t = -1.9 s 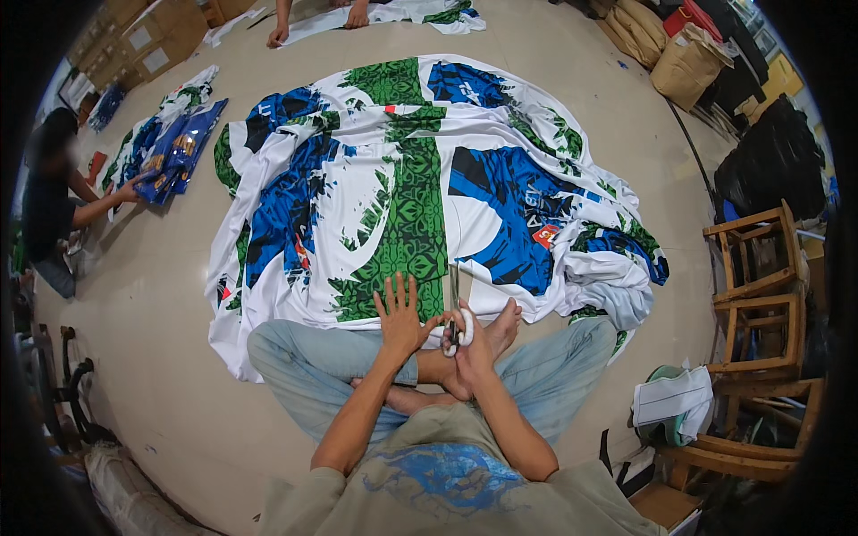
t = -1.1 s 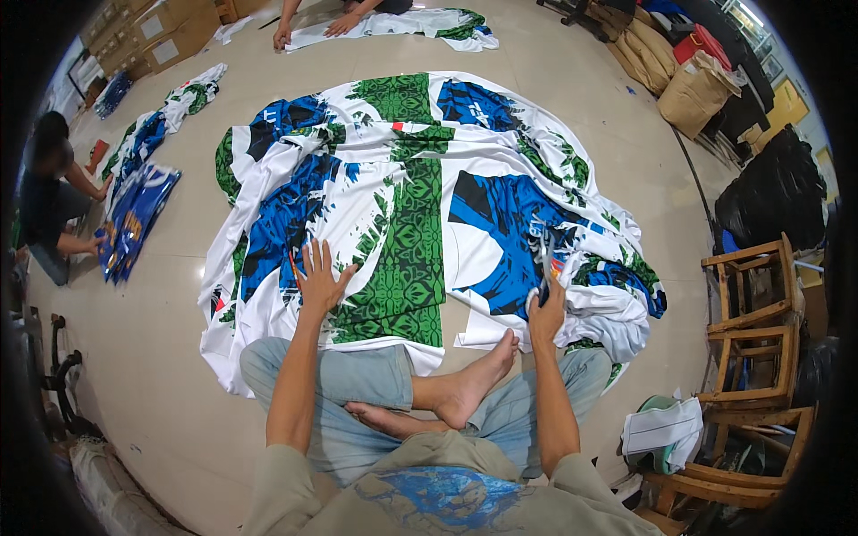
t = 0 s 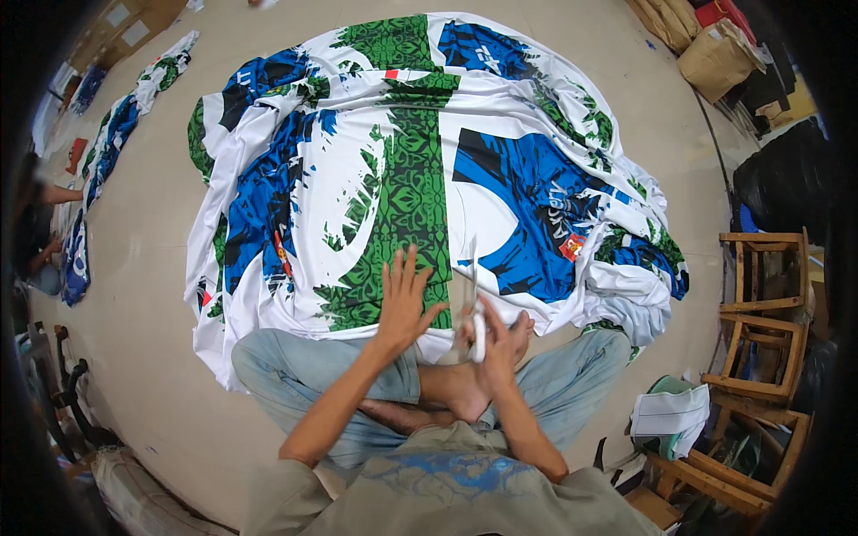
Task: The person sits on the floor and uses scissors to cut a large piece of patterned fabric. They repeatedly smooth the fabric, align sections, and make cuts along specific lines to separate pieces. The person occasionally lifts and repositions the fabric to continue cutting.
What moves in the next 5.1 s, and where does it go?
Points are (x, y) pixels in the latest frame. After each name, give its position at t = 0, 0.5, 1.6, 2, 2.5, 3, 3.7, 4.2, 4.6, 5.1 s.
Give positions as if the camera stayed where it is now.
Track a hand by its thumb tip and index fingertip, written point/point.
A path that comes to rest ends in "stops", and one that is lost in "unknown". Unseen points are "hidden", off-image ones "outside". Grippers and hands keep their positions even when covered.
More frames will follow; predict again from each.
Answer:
white-handled scissors: (476, 306) (456, 308) (452, 297) (454, 283) (451, 279) (453, 260) (453, 245) (454, 234) (453, 227) (449, 217)
left hand: (442, 296)/(426, 263) (430, 303)/(426, 296) (428, 318)/(420, 316) (427, 317)/(419, 316) (427, 319)/(419, 317) (427, 320)/(420, 316) (427, 319)/(420, 317) (434, 313)/(423, 316) stops
right hand: (476, 322)/(485, 296) (455, 322)/(457, 298) (443, 304)/(453, 282) (447, 293)/(454, 274) (440, 286)/(450, 267) (445, 266)/(451, 249) (446, 253)/(451, 235) (448, 241)/(451, 223) (444, 235)/(448, 220) (444, 223)/(445, 208)

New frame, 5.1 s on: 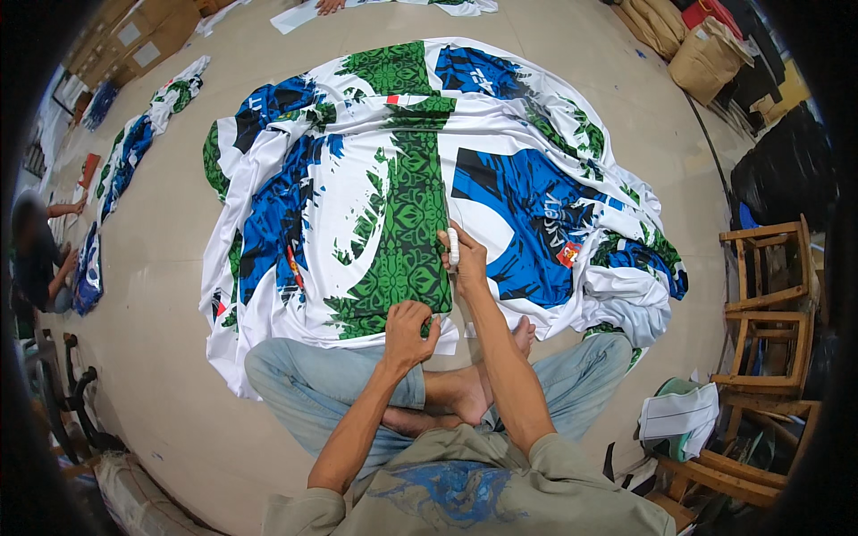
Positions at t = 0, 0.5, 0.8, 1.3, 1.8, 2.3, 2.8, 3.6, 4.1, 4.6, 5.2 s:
white-handled scissors: (450, 232) (450, 219) (451, 208) (451, 205) (521, 213) (553, 285) (492, 294) (475, 289) (477, 287) (474, 276) (473, 262)
left hand: (437, 321)/(427, 322) (437, 320)/(429, 321) (435, 322)/(429, 318) (436, 320)/(429, 318) (353, 247)/(321, 217) (379, 332)/(341, 301) (436, 284)/(396, 247) (433, 296)/(397, 261) unknown
right hand: (446, 237)/(447, 223) (440, 223)/(445, 210) (443, 212)/(448, 202) (440, 209)/(446, 200) (519, 234)/(533, 210) (546, 306)/(562, 284) (486, 306)/(495, 281) (469, 294)/(473, 279) (469, 292)/(474, 275) (463, 280)/(469, 264) (464, 265)/(470, 250)

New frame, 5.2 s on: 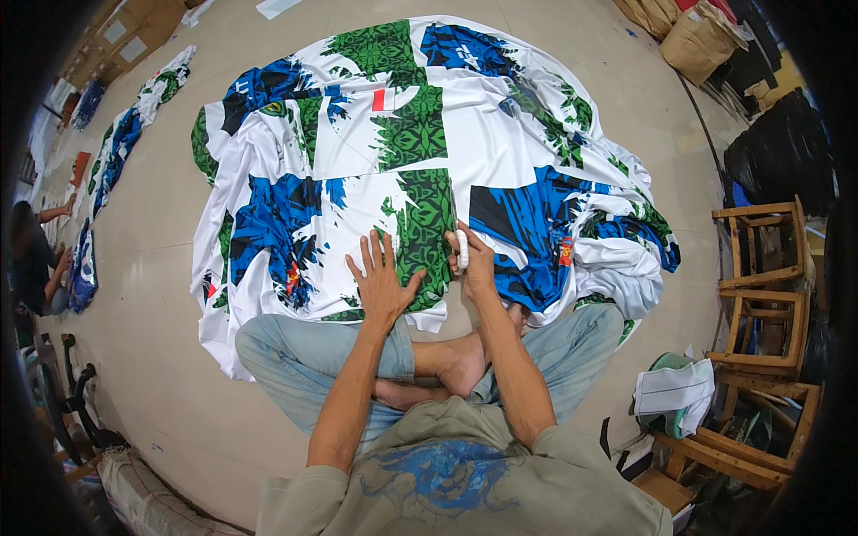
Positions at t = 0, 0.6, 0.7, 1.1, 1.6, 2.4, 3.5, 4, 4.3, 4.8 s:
white-handled scissors: (460, 233) (459, 216) (459, 214) (457, 208) (456, 204) (443, 200) (457, 185) (456, 179) stops
right hand: (451, 236)/(457, 221) (451, 219)/(456, 206) (449, 215)/(454, 203) (447, 210)/(452, 200) (445, 205)/(451, 196) (435, 201)/(442, 191) (450, 187)/(452, 179) (449, 183)/(453, 172) (446, 181)/(450, 171) (443, 174)/(449, 164)

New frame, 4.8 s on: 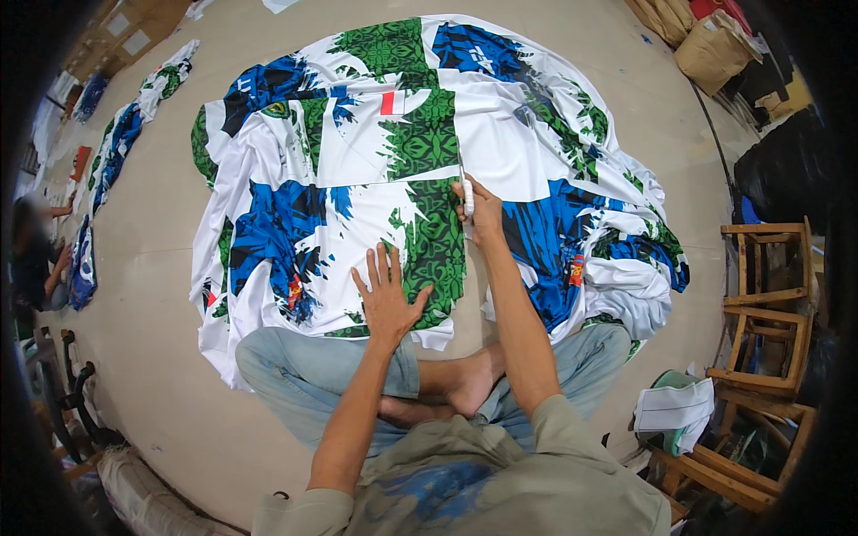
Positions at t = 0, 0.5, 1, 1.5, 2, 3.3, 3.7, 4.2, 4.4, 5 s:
white-handled scissors: (465, 185) (465, 174) (464, 163) (469, 168) (524, 189) (521, 142) (488, 279) (480, 300) (528, 236) (506, 281)
right hand: (454, 186)/(460, 174) (453, 176)/(459, 167) (454, 169)/(458, 157) (462, 174)/(465, 165) (521, 216)/(535, 191) (515, 163)/(527, 142) (482, 294)/(488, 269) (477, 316)/(484, 291) (519, 261)/(535, 235) (500, 298)/(515, 272)

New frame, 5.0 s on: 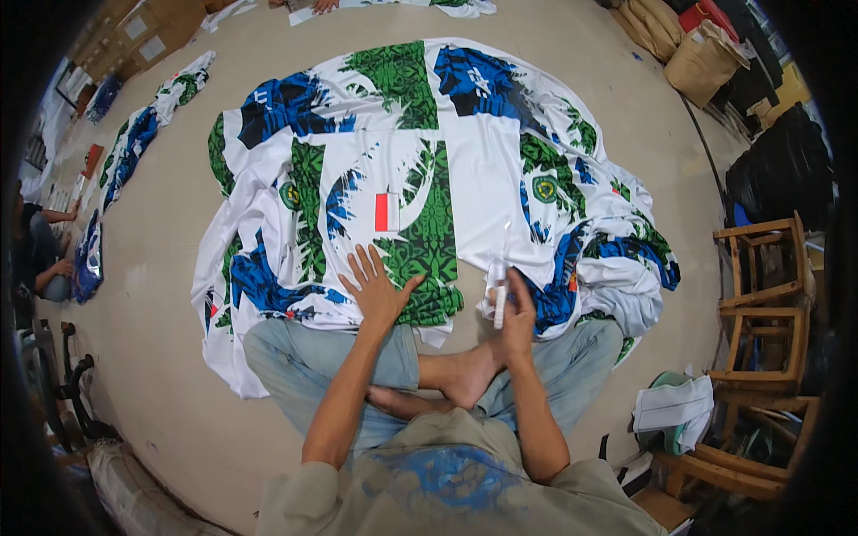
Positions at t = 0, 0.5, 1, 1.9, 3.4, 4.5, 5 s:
white-handled scissors: (501, 279) (462, 295) (461, 290) (460, 280) (459, 241) (458, 218) (458, 211)
right hand: (496, 294)/(510, 271) (459, 300)/(463, 284) (454, 295)/(461, 278) (451, 283)/(457, 268) (456, 248)/(458, 231) (459, 223)/(455, 211) (457, 215)/(456, 203)

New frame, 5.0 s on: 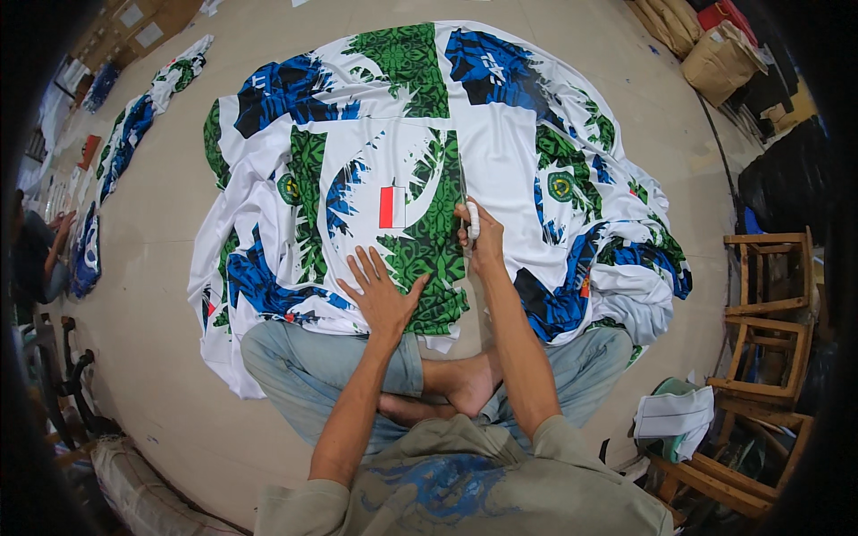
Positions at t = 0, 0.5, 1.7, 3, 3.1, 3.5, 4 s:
white-handled scissors: (468, 206) (467, 198) (463, 185) (466, 166) (466, 166) (465, 157) (523, 187)
right hand: (467, 212)/(465, 198) (465, 201)/(463, 191) (457, 187)/(460, 176) (464, 168)/(462, 158) (464, 167)/(461, 158) (466, 159)/(462, 150) (513, 202)/(525, 183)

